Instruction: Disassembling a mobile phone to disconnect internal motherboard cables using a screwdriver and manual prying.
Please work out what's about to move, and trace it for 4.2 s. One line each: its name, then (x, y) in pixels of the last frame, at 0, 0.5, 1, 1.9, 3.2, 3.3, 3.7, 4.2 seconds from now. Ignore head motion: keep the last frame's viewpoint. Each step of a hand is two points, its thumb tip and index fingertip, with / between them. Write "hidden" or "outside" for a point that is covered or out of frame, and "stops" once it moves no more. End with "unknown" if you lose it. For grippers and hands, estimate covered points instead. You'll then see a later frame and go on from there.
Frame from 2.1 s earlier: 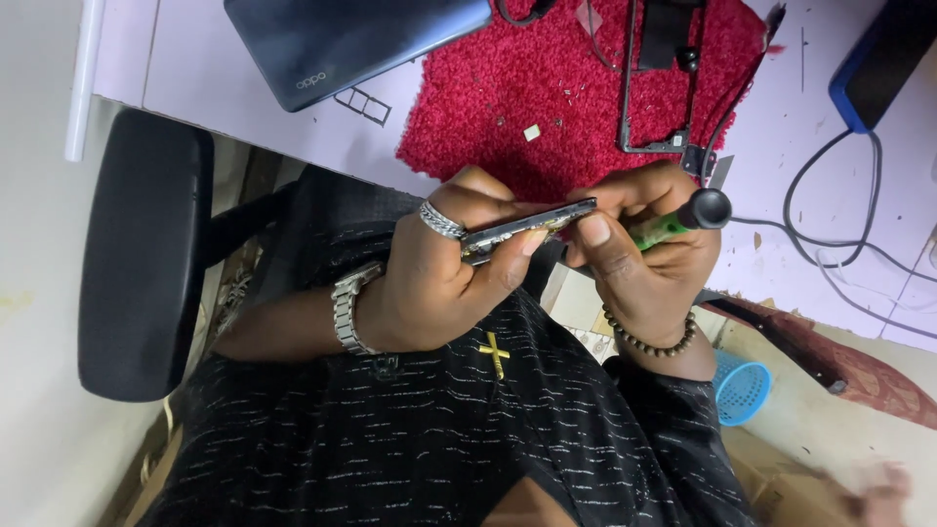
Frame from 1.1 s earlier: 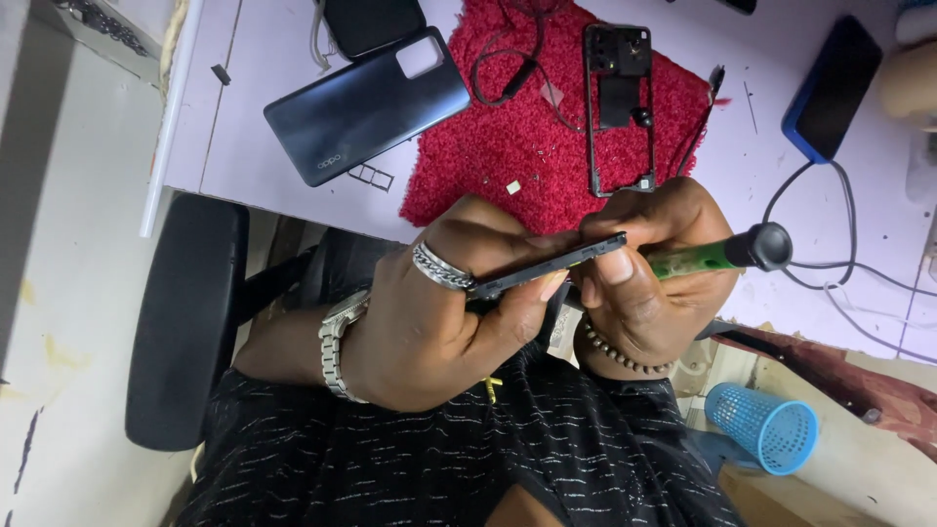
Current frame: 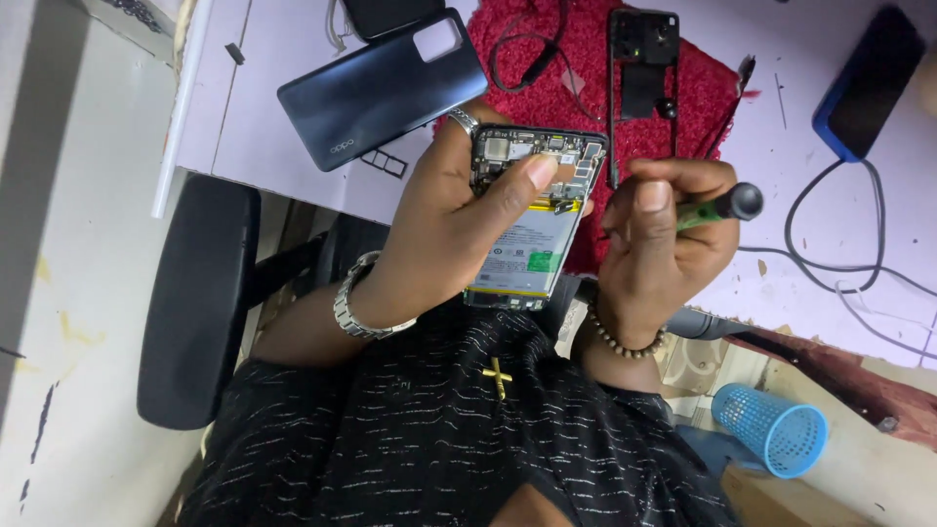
opened phone with exposed battery and motherboard: (530, 220) (531, 221) (532, 219) (521, 211) (536, 249) (539, 251) (541, 253) (542, 258)
green-handled screwdriver: (694, 215) (669, 480) (746, 324) (672, 274) (648, 254) (650, 255) stops
left hand: (543, 168)/(532, 141) (545, 173)/(534, 150) (542, 197)/(526, 176) (536, 216)/(515, 192) (535, 266)/(530, 229) (540, 267)/(533, 230) (539, 271)/(534, 232) (538, 277)/(535, 235)
right hand: (654, 182)/(644, 175) (602, 445)/(666, 491) (832, 396)/(733, 285) (647, 252)/(648, 235) (602, 236)/(599, 211) (603, 234)/(602, 212) (604, 235)/(604, 213) (609, 239)/(609, 220)

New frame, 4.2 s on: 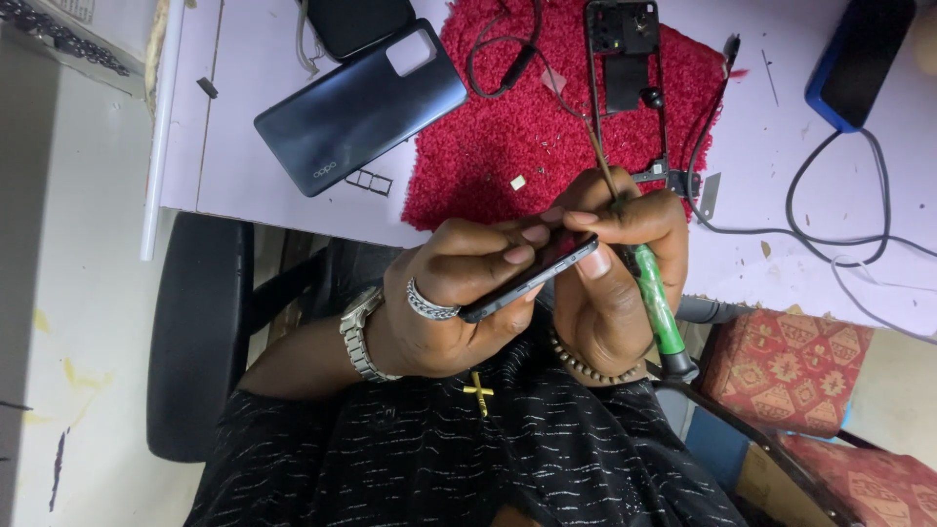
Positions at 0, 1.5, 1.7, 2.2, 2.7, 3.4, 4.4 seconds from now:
opened phone with exposed battery and motherboard: (529, 275) (535, 278) (536, 278) (534, 278) (523, 271) (523, 275) (506, 242)
green-handled screwdriver: (644, 269) (650, 266) (651, 265) (643, 271) (638, 274) (638, 277) (639, 247)
left hand: (527, 293)/(519, 252) (536, 282)/(521, 256) (538, 284)/(522, 256) (534, 287)/(520, 258) (526, 288)/(516, 253) (527, 290)/(521, 253) (511, 226)/(489, 206)
right hand: (593, 252)/(593, 231) (593, 258)/(594, 237) (595, 261)/(594, 238) (593, 262)/(593, 237) (583, 256)/(589, 237) (584, 261)/(589, 242) (572, 213)/(581, 204)

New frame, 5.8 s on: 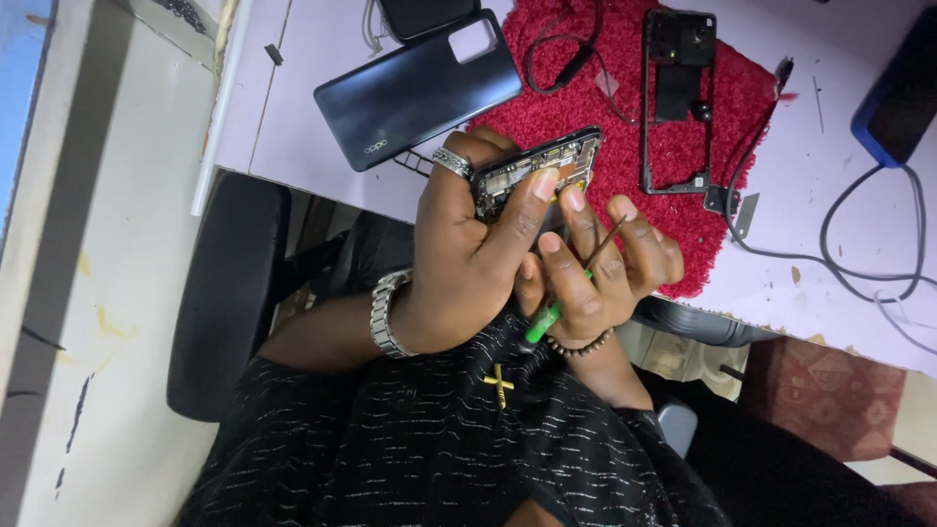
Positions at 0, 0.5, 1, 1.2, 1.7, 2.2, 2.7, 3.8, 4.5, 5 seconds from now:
opened phone with exposed battery and motherboard: (537, 187) (542, 196) (553, 196) (552, 173) (559, 194) (594, 179) (580, 186) (541, 182) (502, 146) (495, 144)
green-handled screwdriver: (568, 290) (554, 308) (542, 310) (540, 295) (620, 255) (652, 240) (628, 248) (615, 213) (519, 254) (503, 247)
left hand: (539, 179)/(519, 155) (541, 192)/(518, 169) (557, 193)/(533, 170) (555, 165)/(529, 144) (565, 148)/(549, 131) (574, 204)/(580, 148) (556, 187)/(560, 152) (513, 113)/(580, 66) (470, 83)/(532, 54) (467, 80)/(525, 54)
right hand: (536, 266)/(551, 243) (533, 296)/(548, 259) (546, 241)/(554, 267) (529, 236)/(550, 240) (574, 210)/(625, 170) (604, 196)/(635, 188) (582, 203)/(617, 195) (554, 178)/(573, 145) (510, 183)/(501, 157) (496, 172)/(491, 147)

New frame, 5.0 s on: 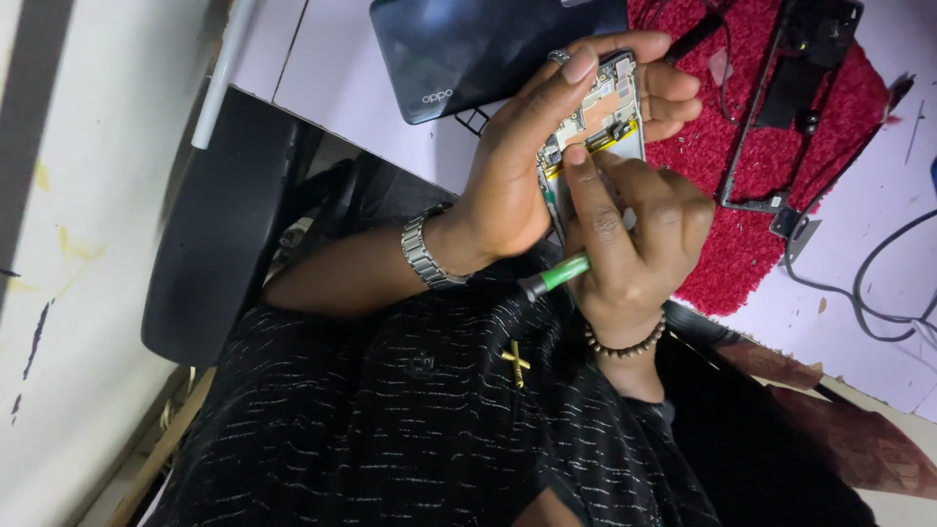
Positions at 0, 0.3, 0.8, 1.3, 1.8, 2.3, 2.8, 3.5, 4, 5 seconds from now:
opened phone with exposed battery and motherboard: (591, 151) (594, 148) (588, 155) (589, 170) (588, 160) (585, 155) (584, 162) (584, 167) (580, 160) (586, 167)
green-handled screwdriver: (568, 269) (558, 269) (559, 271) (598, 288) (591, 272) (571, 265) (569, 274) (579, 267) (563, 254) (581, 266)
left hand: (581, 64)/(662, 46) (575, 64)/(660, 54) (575, 70)/(650, 56) (573, 75)/(652, 61) (578, 75)/(656, 60) (573, 72)/(651, 56) (570, 81)/(646, 63) (576, 90)/(651, 70) (572, 85)/(645, 61) (576, 86)/(655, 68)
right hand: (578, 178)/(581, 150) (579, 178)/(577, 150) (571, 196)/(572, 157) (605, 237)/(609, 162) (598, 217)/(602, 148) (594, 197)/(594, 147) (595, 207)/(592, 156) (605, 199)/(612, 148) (599, 180)/(607, 136) (600, 221)/(609, 144)

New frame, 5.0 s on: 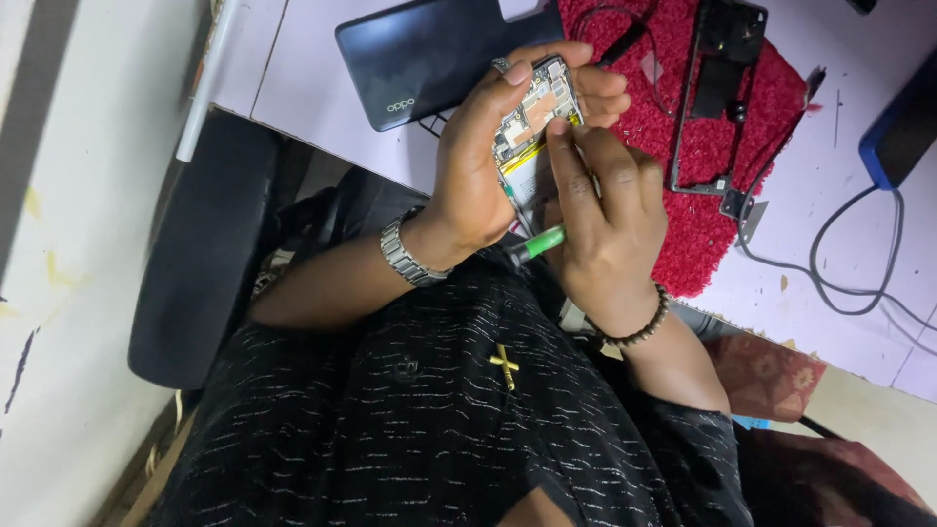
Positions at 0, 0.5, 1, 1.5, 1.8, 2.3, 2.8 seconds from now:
opened phone with exposed battery and motherboard: (540, 148) (542, 163) (537, 157) (536, 150) (545, 160) (563, 194) (580, 187)
green-handled screwdriver: (546, 242) (620, 232) (564, 237) (553, 236) (559, 286) (569, 281) (588, 281)
left hand: (521, 76)/(589, 56) (519, 74)/(586, 56) (517, 81)/(586, 62) (519, 71)/(586, 56) (498, 60)/(583, 50) (470, 97)/(615, 101) (467, 102)/(643, 71)
right hand: (558, 197)/(560, 128) (606, 208)/(577, 133) (561, 162)/(563, 132) (556, 178)/(556, 128) (531, 251)/(564, 185) (532, 267)/(584, 206) (550, 265)/(615, 203)

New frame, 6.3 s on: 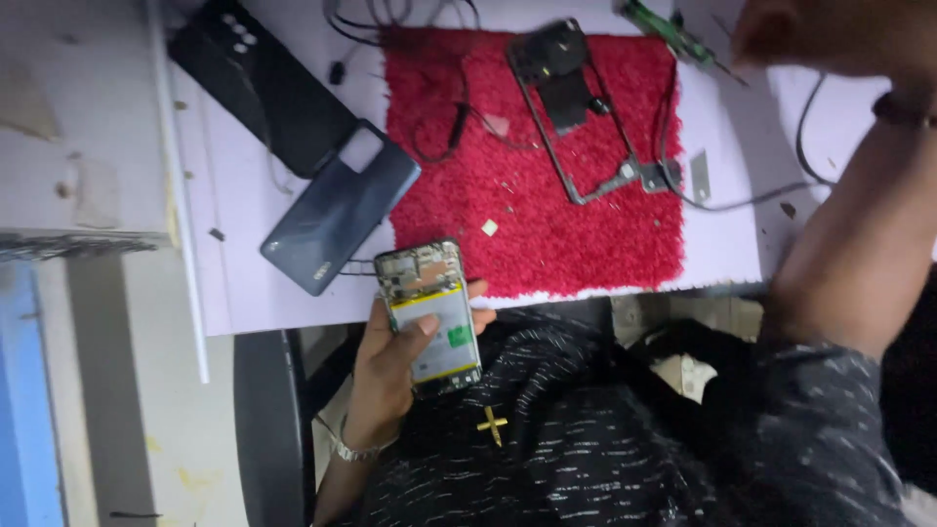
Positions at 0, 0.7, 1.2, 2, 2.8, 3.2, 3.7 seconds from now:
opened phone with exposed battery and motherboard: (429, 318) (438, 315) (432, 315) (435, 318) (462, 273) stops
small black camera module: hidden hidden hidden outside (462, 99) (406, 210) (412, 227)
left hand: (435, 324)/(433, 277) (440, 310)/(445, 259) (438, 312)/(437, 265) (442, 313)/(442, 266) (458, 279)/(466, 239) (460, 273)/(460, 258) (457, 274)/(454, 252)
right hand: (850, 71)/(853, 59) (736, 63)/(721, 75) (605, 34)/outside (587, 3)/outside (469, 96)/(466, 95) (424, 221)/(422, 199) (420, 230)/(415, 213)

